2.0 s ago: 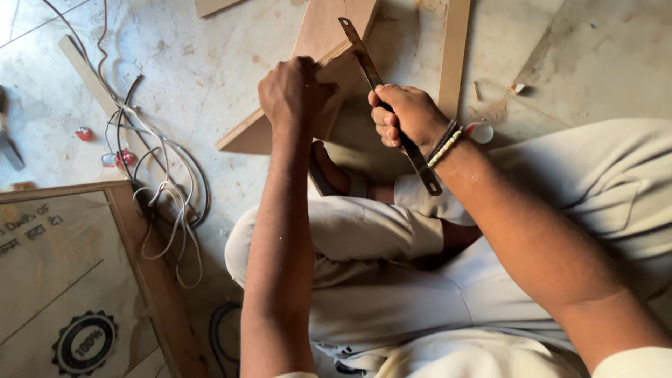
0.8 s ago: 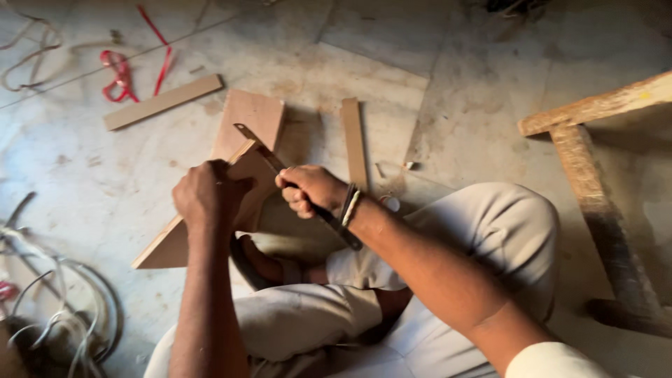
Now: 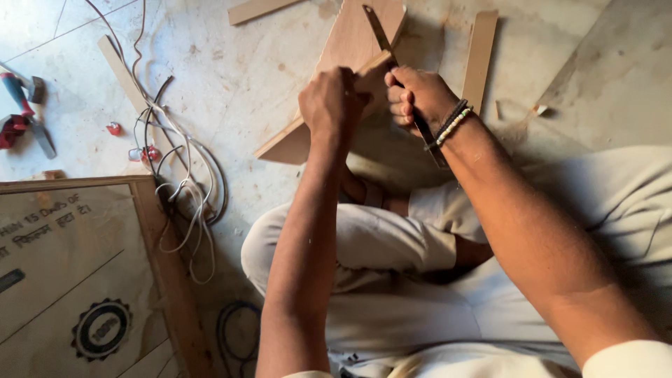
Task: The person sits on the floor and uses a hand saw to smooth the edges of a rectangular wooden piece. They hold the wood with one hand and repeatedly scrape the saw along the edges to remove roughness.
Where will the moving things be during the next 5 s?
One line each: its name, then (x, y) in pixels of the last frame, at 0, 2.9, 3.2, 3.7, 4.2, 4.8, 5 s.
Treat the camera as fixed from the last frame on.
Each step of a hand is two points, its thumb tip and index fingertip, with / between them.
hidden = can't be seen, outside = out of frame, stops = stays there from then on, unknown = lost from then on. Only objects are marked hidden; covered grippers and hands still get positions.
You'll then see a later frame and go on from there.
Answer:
rusty hacksaw blade: (404, 87) (464, 258) (459, 147) (422, 121) (417, 101) (422, 111) (416, 110)
plywood piece with cut corner: (320, 118) (334, 98) (328, 99) (328, 108) stops
left hand: (367, 96)/(353, 86) (363, 71)/(344, 56) (362, 82)/(345, 70) (361, 92)/(347, 82) (364, 98)/(348, 88) (363, 95)/(348, 84) (367, 100)/(351, 90)
right hand: (395, 73)/(394, 83) (454, 207)/(442, 229) (452, 124)/(446, 135) (405, 91)/(399, 100) (402, 72)/(399, 80) (402, 78)/(397, 85) (395, 78)/(392, 84)

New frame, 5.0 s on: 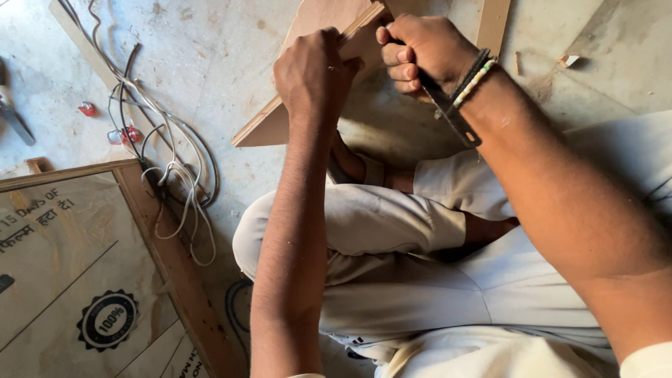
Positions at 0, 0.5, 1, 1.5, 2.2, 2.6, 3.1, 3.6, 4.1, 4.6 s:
rusty hacksaw blade: (418, 69) (423, 243) (435, 95) (444, 78) (429, 46) (429, 157) (455, 111) (433, 67) (430, 51) (422, 138)
plywood piece with cut corner: (313, 82) (312, 66) (315, 68) (310, 68) (316, 72) (300, 64) (311, 74) (310, 73) (316, 71) (304, 57)
left hand: (358, 60)/(337, 49) (333, 29)/(299, 33) (363, 42)/(335, 29) (360, 36)/(331, 28) (362, 46)/(344, 33) (324, 28)/(290, 26) (357, 47)/(334, 31) (355, 38)/(332, 20) (357, 43)/(341, 34) (321, 13)/(303, 16)
right hand: (389, 29)/(386, 38) (397, 174)/(393, 195) (422, 64)/(414, 79) (422, 44)/(419, 59) (394, 13)/(395, 25) (380, 131)/(376, 157) (436, 77)/(431, 94) (409, 30)/(407, 46) (401, 18)/(399, 31) (400, 125)/(399, 151)

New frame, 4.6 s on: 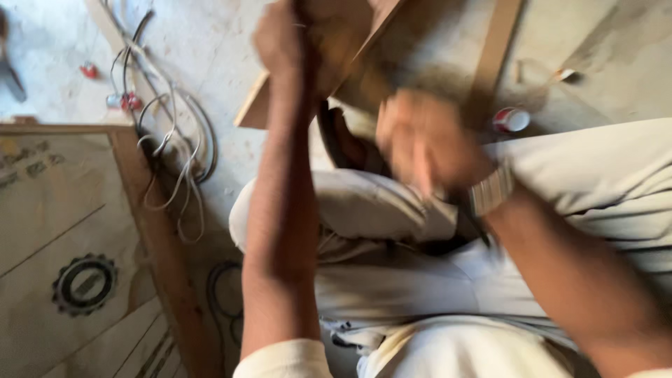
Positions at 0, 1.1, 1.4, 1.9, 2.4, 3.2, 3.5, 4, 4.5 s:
rusty hacksaw blade: (415, 136) (520, 95) (503, 103) (543, 87) (554, 126) (525, 96) (507, 77) (514, 72) (516, 72)
plywood piece with cut corner: (310, 58) (367, 168) (379, 186) (485, 115) (456, 141) (439, 131) (437, 150) (437, 121) (436, 121)
left hand: (330, 19)/(314, 20) (300, 30)/(387, 108) (374, 46)/(420, 118) (437, 4)/(437, 67) (430, 28)/(424, 69) (419, 15)/(428, 56) (484, 34)/(479, 61) (481, 30)/(478, 4) (478, 37)/(470, 15)
right hand: (396, 122)/(393, 146) (500, 112)/(493, 119) (483, 122)/(480, 131) (586, 101)/(529, 96) (531, 193)/(513, 142) (477, 161)/(483, 128) (462, 141)/(462, 124) (471, 130)/(483, 106) (468, 131)/(480, 103)

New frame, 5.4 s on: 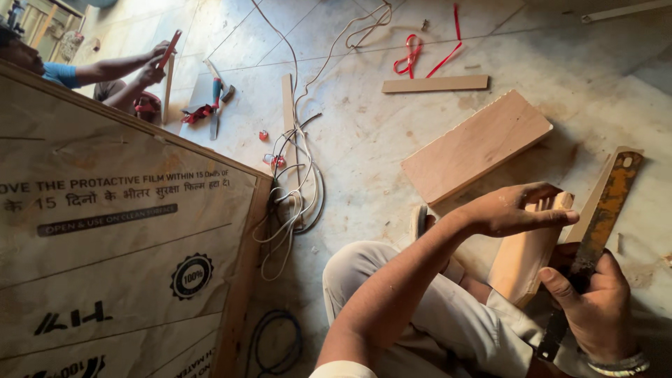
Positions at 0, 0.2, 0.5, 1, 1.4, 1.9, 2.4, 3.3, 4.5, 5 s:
rusty hacksaw blade: (588, 255) (583, 256) (586, 253) (589, 247) (615, 248) outside (558, 214) (543, 216) (530, 213) (528, 210)
plywood piece with cut corner: (528, 254) (527, 255) (530, 253) (528, 242) (541, 256) (541, 231) (454, 182) (446, 190) stops
left hand: (572, 219)/(556, 194) (571, 216)/(560, 195) (574, 204)/(558, 194) (558, 179)/(555, 174) (575, 199)/(559, 200) (599, 229)/(567, 193) (517, 178)/(508, 159) (469, 193)/(469, 174) (473, 188)/(460, 168) (473, 182)/(454, 164)
right hand: (549, 274)/(563, 253) (546, 269)/(560, 257) (555, 265)/(563, 252) (557, 252)/(558, 249) (595, 252)/(596, 242) (670, 225)/(665, 223) (565, 198)/(552, 202) (541, 194)/(536, 197) (526, 190)/(520, 194) (520, 188)/(519, 192)

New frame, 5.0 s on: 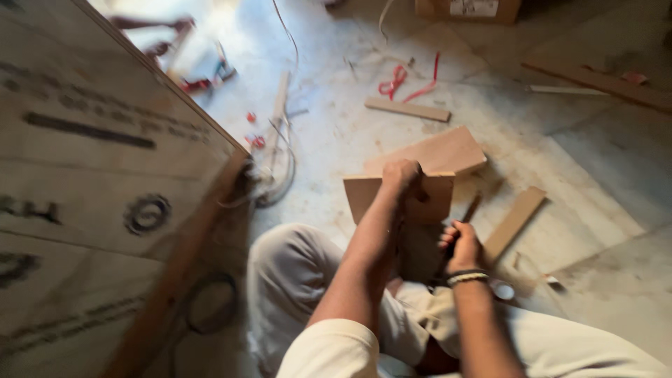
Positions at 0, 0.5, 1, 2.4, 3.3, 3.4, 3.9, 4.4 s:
rusty hacksaw blade: (457, 239) (464, 232) (458, 236) (471, 239) (459, 243) (464, 239) (466, 216) (460, 214)
right hand: (456, 219)/(455, 223) (468, 223)/(459, 221) (461, 225)/(455, 219) (475, 227)/(469, 224) (458, 220)/(447, 221) (461, 218)/(449, 218) (459, 196)/(454, 197) (455, 194)/(452, 195)

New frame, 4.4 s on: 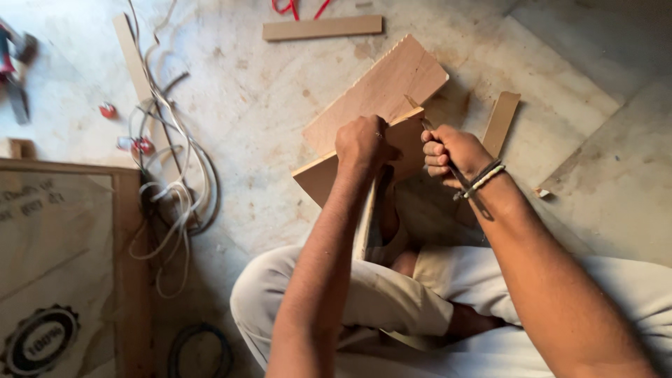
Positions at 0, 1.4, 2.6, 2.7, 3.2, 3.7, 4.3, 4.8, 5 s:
rusty hacksaw blade: (448, 158) (485, 210) (508, 284) (536, 260) (464, 181) (443, 147) (525, 262) (463, 177) (457, 163)
left hand: (397, 159)/(383, 139) (389, 152)/(369, 139) (389, 150)/(369, 130) (385, 150)/(371, 133) (392, 158)/(376, 142) (396, 156)/(385, 136) (395, 149)/(381, 131) (397, 152)/(380, 138) (398, 152)/(382, 138)
right hand: (432, 135)/(430, 138) (471, 177)/(467, 186) (487, 253)/(493, 269) (521, 218)/(518, 232) (446, 154)/(444, 160) (426, 125)/(425, 130) (515, 222)/(506, 239) (449, 150)/(445, 158) (440, 140)/(439, 148)

